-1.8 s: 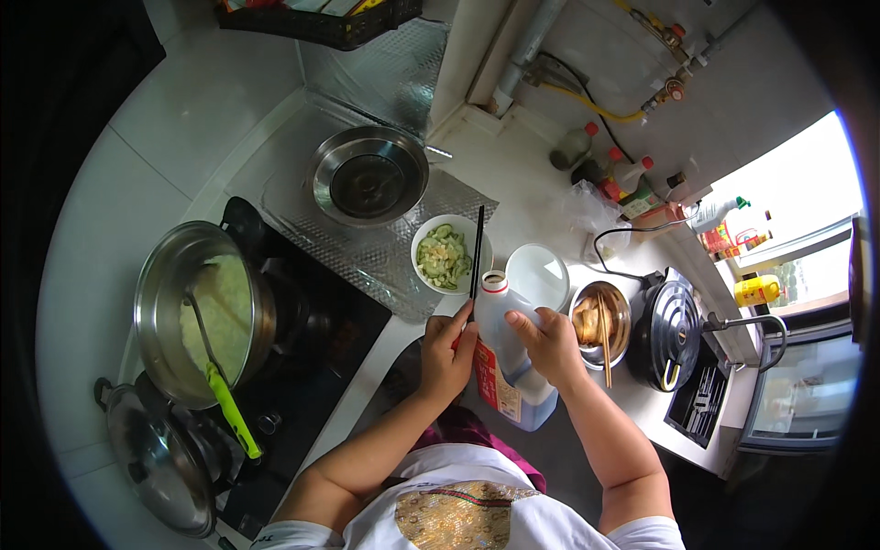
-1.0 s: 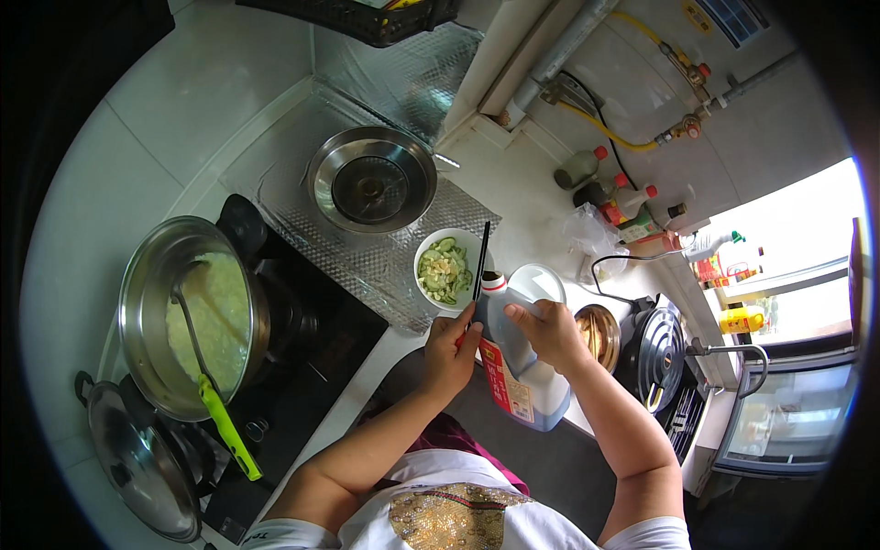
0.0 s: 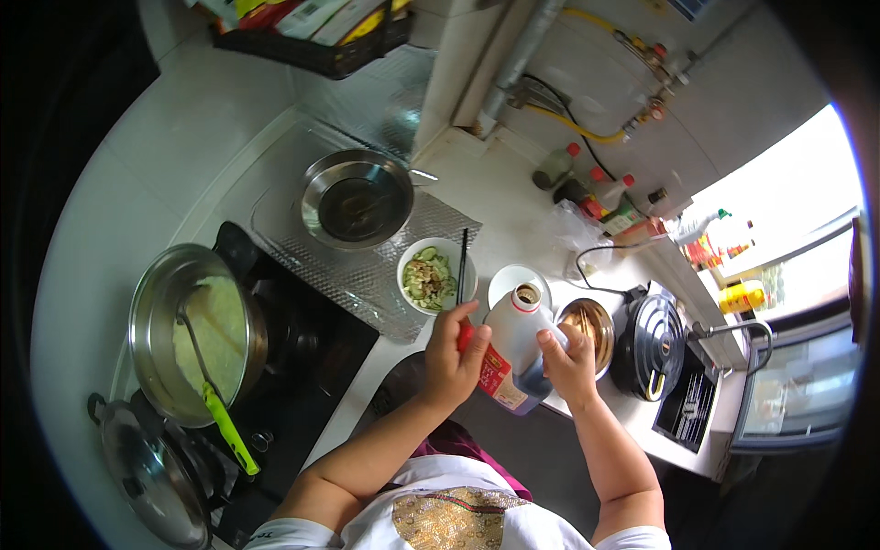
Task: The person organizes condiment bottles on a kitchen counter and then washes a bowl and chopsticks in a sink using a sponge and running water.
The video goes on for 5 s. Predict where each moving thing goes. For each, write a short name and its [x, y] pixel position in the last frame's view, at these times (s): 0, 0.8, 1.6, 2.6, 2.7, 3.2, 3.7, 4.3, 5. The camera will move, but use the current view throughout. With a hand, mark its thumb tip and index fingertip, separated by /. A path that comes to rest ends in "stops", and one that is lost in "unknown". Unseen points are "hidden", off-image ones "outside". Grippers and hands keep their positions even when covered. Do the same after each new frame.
large plastic vinegar jug with red label: [517, 352] [652, 474] [672, 436] [669, 436] [667, 436] [663, 433] [661, 432] [651, 440] [668, 437]
red jug cap: [465, 335] [651, 446] [678, 417] [671, 410] stops
left hand: [483, 327]/[476, 304] [646, 458]/[658, 432] [672, 421]/[684, 410] [665, 421]/[676, 395] [661, 421]/[674, 396] [658, 416]/[672, 392] [657, 416]/[670, 395] [657, 418]/[667, 393] [661, 421]/[673, 400]
right hand: [535, 332]/[542, 351] [635, 463]/[626, 456] [661, 423]/[653, 424] [670, 421]/[675, 409] [670, 418]/[678, 405] [666, 415]/[679, 402] [661, 411]/[672, 402] [663, 410]/[668, 408] [674, 422]/[680, 415]

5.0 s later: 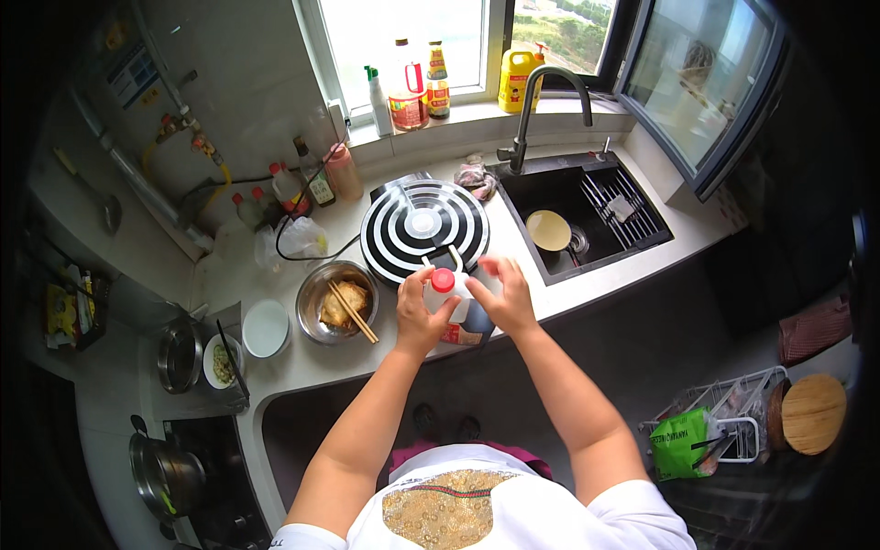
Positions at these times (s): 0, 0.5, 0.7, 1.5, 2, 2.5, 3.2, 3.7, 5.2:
large plastic vinegar jug with red label: [462, 311] [468, 316] [499, 318] [481, 104] [468, 91] [470, 84] stops
red jug cap: [443, 279] [452, 295] [487, 285] [474, 69] [461, 57] [464, 48] stops
left hand: [456, 297]/[431, 271] [465, 300]/[445, 282] [497, 300]/[479, 272] [492, 114]/[458, 100] [473, 94]/[447, 81] [470, 105]/[449, 92] [463, 128]/[454, 125] [444, 190]/[440, 185] [307, 329]/[306, 328]
right hand: [464, 286]/[478, 268] [470, 307]/[488, 316] [506, 301]/[528, 314] [494, 72]/[502, 93] [480, 60]/[481, 73] [484, 90]/[499, 83] [474, 170]/[471, 168] [436, 214]/[428, 214] [340, 290]/[333, 281]

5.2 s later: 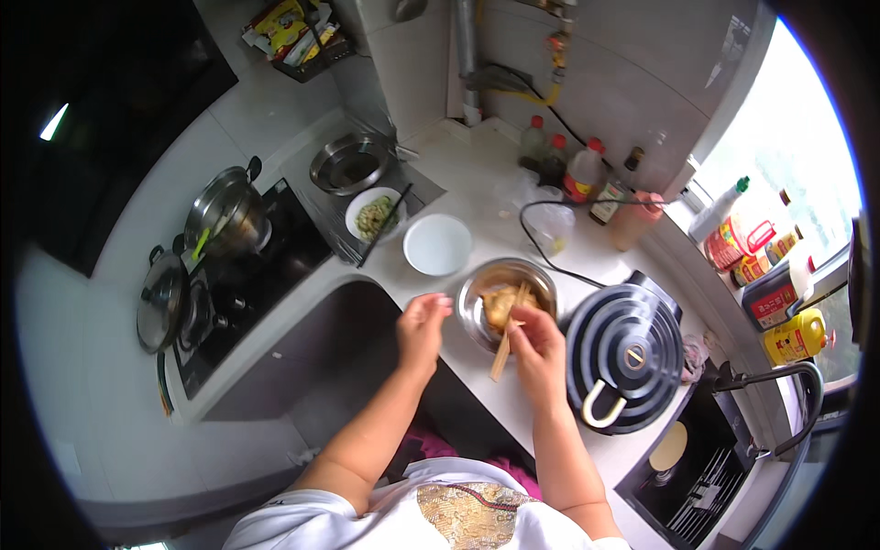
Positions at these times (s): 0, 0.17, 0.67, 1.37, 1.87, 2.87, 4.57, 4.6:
white bowl of cucumber salad: [375, 214] [375, 214] [375, 214] [374, 224] [382, 280] [665, 482] [697, 470] [698, 470]
pair of black chopsticks: [385, 223] [385, 223] [376, 224] [393, 232] [445, 298] [668, 515] [715, 495] [719, 491]
left hand: [460, 311]/[460, 306] [371, 282]/[369, 286] [361, 269]/[366, 268] [359, 239]/[363, 242] [358, 286]/[370, 283] [644, 465]/[654, 448] [662, 461]/[669, 444] [662, 461]/[669, 444]
right hand: [522, 332]/[526, 315] [437, 316]/[442, 306] [381, 258]/[393, 241] [385, 260]/[389, 267] [416, 316]/[430, 308] [658, 509]/[658, 499] [706, 489]/[709, 480] [708, 490]/[713, 480]

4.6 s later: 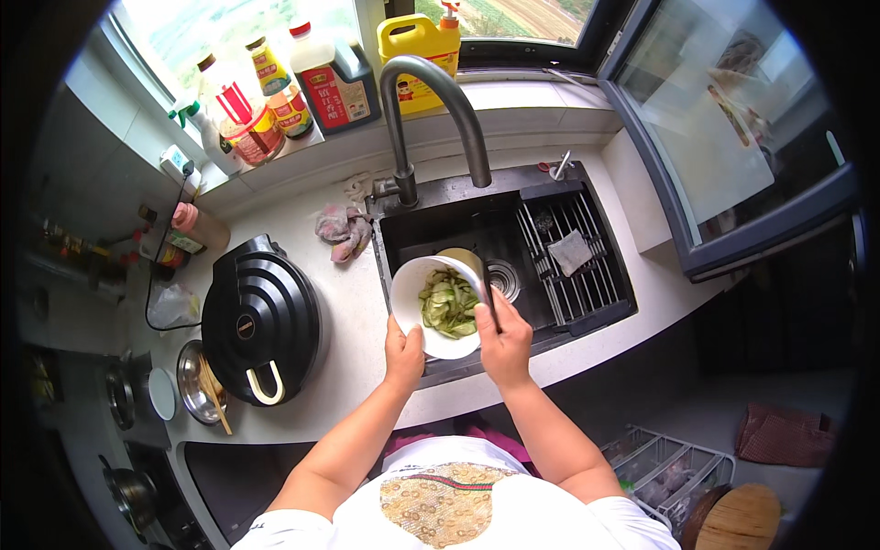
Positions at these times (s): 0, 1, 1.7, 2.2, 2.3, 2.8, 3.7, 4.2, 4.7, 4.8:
white bowl of cucumber salad: [440, 307] [452, 323] [458, 332] [440, 329] [443, 336] [450, 345] [455, 340] stops
pair of black chopsticks: [491, 300] [516, 317] [519, 348] [503, 315] [503, 319] [512, 334] [514, 341] [514, 355] [518, 352] [513, 330]
left hand: [417, 328]/[411, 305] [415, 336]/[406, 309] [416, 347]/[404, 316] [407, 350]/[396, 323] [409, 353]/[399, 326] [413, 358]/[404, 329] [416, 355]/[408, 325] stops
right hand: [484, 306]/[488, 285] [502, 318]/[496, 301] [509, 328]/[503, 308] [487, 324]/[481, 307] [489, 325]/[483, 311] [500, 340]/[494, 323] [506, 337]/[499, 321] stops

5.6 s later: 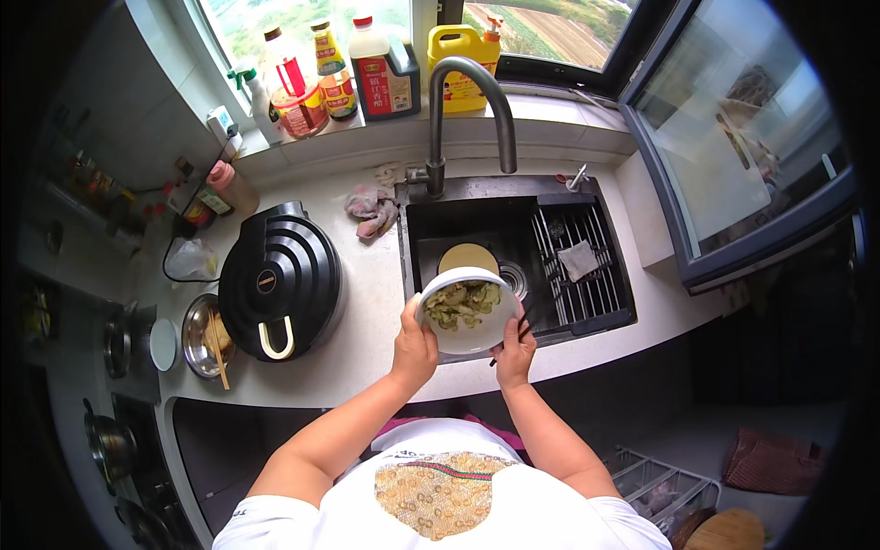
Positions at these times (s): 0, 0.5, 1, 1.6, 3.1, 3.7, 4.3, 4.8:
white bowl of cucumber salad: [466, 311] [441, 316] [451, 318] [449, 314] [458, 309] [335, 347] [169, 413] [144, 387]
pair of black chopsticks: [516, 337] [496, 297] [501, 304] [502, 306] [520, 307] [374, 298] [163, 377] [134, 359]
left hand: [425, 324]/[417, 294] [415, 338]/[404, 314] [415, 332]/[406, 307] [415, 335]/[403, 311] [423, 335]/[406, 307] [320, 384]/[304, 361] [177, 438]/[174, 429] [156, 407]/[152, 402]
right hand: [510, 316]/[502, 303] [482, 315]/[484, 299] [491, 316]/[484, 307] [492, 309]/[485, 295] [505, 303]/[496, 285] [367, 324]/[363, 314] [178, 393]/[188, 397] [151, 379]/[150, 365]

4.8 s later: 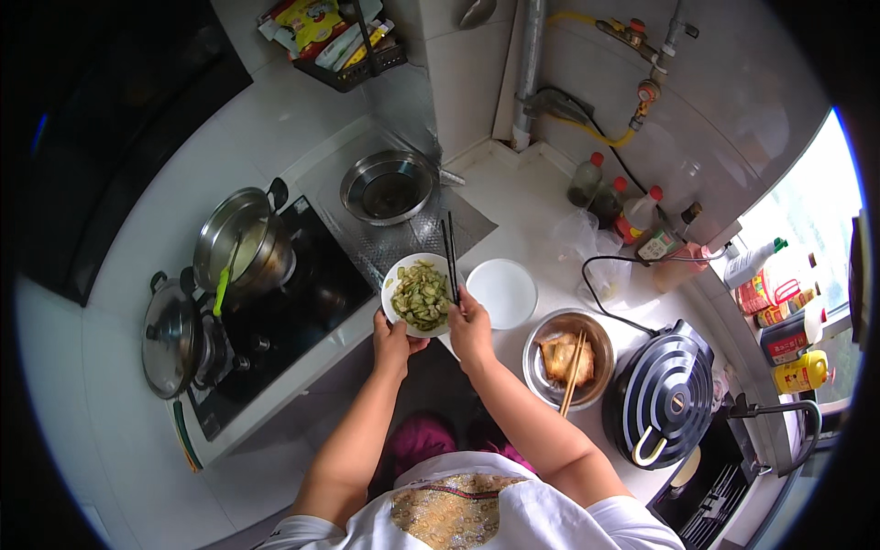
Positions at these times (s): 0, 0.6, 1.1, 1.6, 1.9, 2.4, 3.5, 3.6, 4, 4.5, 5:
white bowl of cucumber salad: [421, 294] [433, 256] [436, 249] [438, 251] [438, 251] [438, 251] hidden hidden hidden hidden hidden
pair of black chopsticks: [451, 264] [450, 230] [448, 232] [460, 256] hidden hidden hidden hidden hidden hidden hidden
round pan with pale yellow sheet: [687, 466] [687, 466] [687, 466] [687, 466] [687, 466] [687, 466] [670, 461] stops
left hand: [403, 321]/[396, 305] [413, 272]/[415, 263] [409, 262]/[400, 255] [466, 342]/[456, 307] [600, 493]/[613, 471] [661, 510]/[666, 497] [650, 464]/[648, 462] [650, 465]/[648, 463] [651, 465]/[649, 463] [650, 464]/[648, 462] [649, 462]/[642, 460]
right hand: [451, 307]/[458, 287] [443, 270]/[459, 249] [440, 262]/[459, 246] [496, 355]/[500, 353] [626, 490]/[621, 484] [668, 508]/[664, 502] [660, 486]/[662, 472] [667, 481]/[670, 469] [664, 483]/[667, 472] [660, 486]/[663, 478] [697, 491]/[701, 483]

